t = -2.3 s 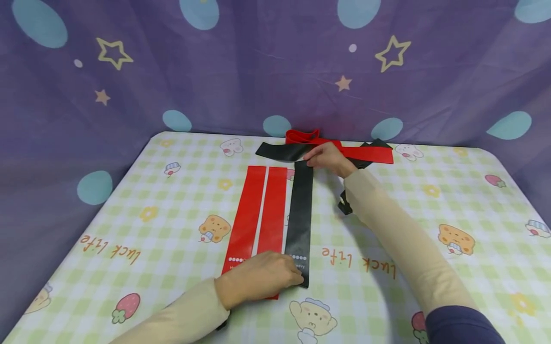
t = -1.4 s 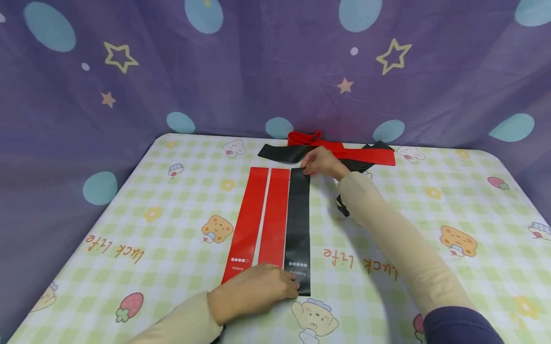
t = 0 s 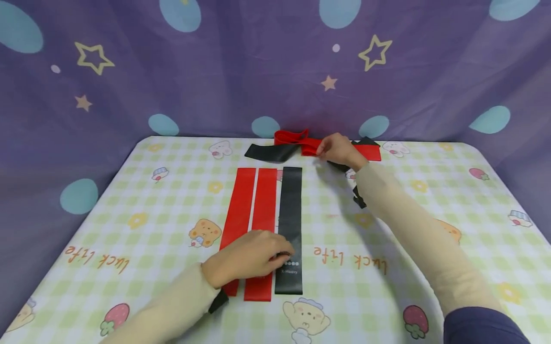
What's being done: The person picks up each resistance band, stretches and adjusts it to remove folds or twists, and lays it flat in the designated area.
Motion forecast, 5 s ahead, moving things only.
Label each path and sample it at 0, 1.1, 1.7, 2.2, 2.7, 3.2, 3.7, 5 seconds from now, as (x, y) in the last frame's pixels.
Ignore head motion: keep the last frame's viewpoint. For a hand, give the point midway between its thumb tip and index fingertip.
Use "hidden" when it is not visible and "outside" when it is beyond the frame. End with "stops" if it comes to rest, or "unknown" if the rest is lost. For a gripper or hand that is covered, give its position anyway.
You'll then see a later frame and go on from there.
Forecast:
black resistance band: (343, 166) (350, 160) (342, 156) (339, 150) (338, 142) (333, 144) (333, 151) (340, 158)
left hand: (286, 259) (305, 185) (312, 169) (316, 153) (318, 150) (317, 145) (322, 147) (332, 184)
right hand: (313, 157) (346, 162) (339, 153) (335, 140) (336, 127) (335, 125) (335, 129) (347, 119)

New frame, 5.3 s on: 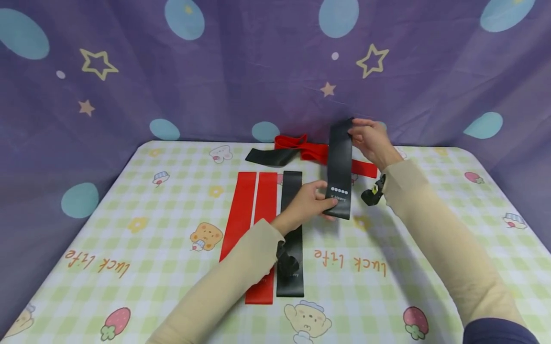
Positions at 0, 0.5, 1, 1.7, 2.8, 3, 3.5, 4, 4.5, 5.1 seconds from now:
black resistance band: (339, 167) (336, 180) (332, 193) (328, 213) (316, 227) (319, 228) stops
red resistance band: (357, 167) (357, 167) (357, 167) (357, 167) (357, 167) (357, 167) (357, 167) (357, 167) (357, 167) (343, 161)
left hand: (331, 198) (331, 215) (328, 230) (327, 264) (321, 276) (321, 279) (318, 301) (313, 304) (317, 270) (318, 214)
right hand: (344, 125) (336, 137) (328, 151) (325, 160) (308, 173) (312, 172) (315, 173) (322, 170) (340, 163) (362, 162)

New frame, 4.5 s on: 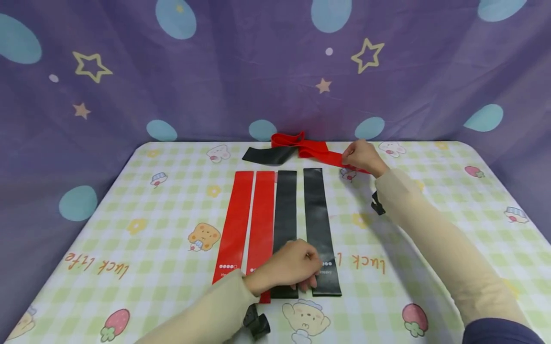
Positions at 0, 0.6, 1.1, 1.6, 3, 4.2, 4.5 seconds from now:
red resistance band: (334, 159) (337, 159) (336, 161) (336, 163) (320, 145) (316, 151) (310, 151)
left hand: (312, 270) (314, 213) (317, 188) (318, 177) (318, 150) (304, 154) (314, 165)
right hand: (337, 160) (359, 159) (362, 165) (358, 168) (321, 144) stops

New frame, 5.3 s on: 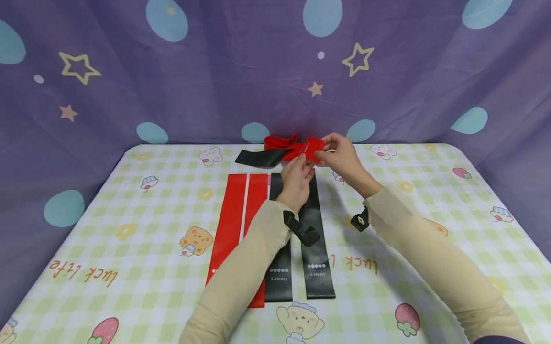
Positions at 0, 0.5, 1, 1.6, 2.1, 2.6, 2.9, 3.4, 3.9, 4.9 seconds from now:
red resistance band: (304, 150) (310, 152) (314, 153) (314, 160) (315, 170) (316, 186) (322, 191) (325, 197) (336, 208) (340, 222)
left hand: (301, 152) (301, 150) (303, 145) (303, 145) (305, 144) (305, 147) (310, 148) (315, 150) (320, 158) (320, 179)
right hand: (311, 150) (310, 163) (313, 172) (315, 189) (314, 204) (314, 224) (316, 235) (322, 252) (335, 265) (341, 275)

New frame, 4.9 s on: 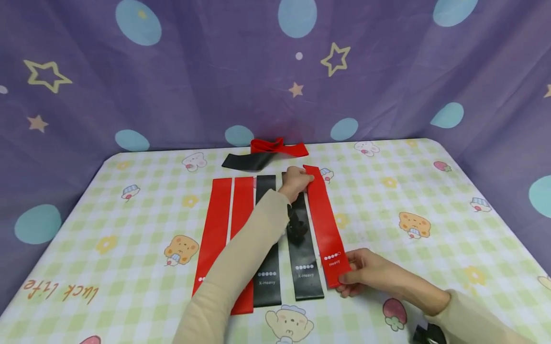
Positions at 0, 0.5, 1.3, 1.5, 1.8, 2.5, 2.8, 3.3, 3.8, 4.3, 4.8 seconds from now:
red resistance band: (275, 146) (275, 146) (275, 146) (275, 146) (275, 146) (275, 146) (275, 146) (275, 146) (258, 148) (249, 148) (244, 155)
left hand: (304, 179) (304, 175) (299, 172) (295, 171) (286, 166) (257, 163) (243, 165) (237, 166) (234, 171) (242, 176) (251, 170)
right hand: (328, 276) (338, 287) (348, 272) (345, 261) (334, 243) (313, 203) (298, 186) (288, 164) (283, 157) (278, 154) (265, 149)

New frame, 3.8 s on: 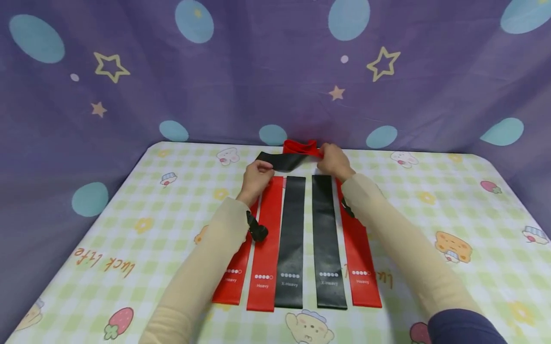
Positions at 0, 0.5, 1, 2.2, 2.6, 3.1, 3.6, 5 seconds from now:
red resistance band: (304, 148) (301, 147) (301, 152) (311, 161) (315, 162) (317, 170) (321, 183) (349, 202)
left hand: (267, 169) (274, 174) (284, 169) (301, 178) (302, 185) (306, 195) (315, 216) (347, 254)
right hand: (315, 160) (311, 156) (299, 150) (302, 154) (312, 155) (318, 152) (319, 148) (339, 145)

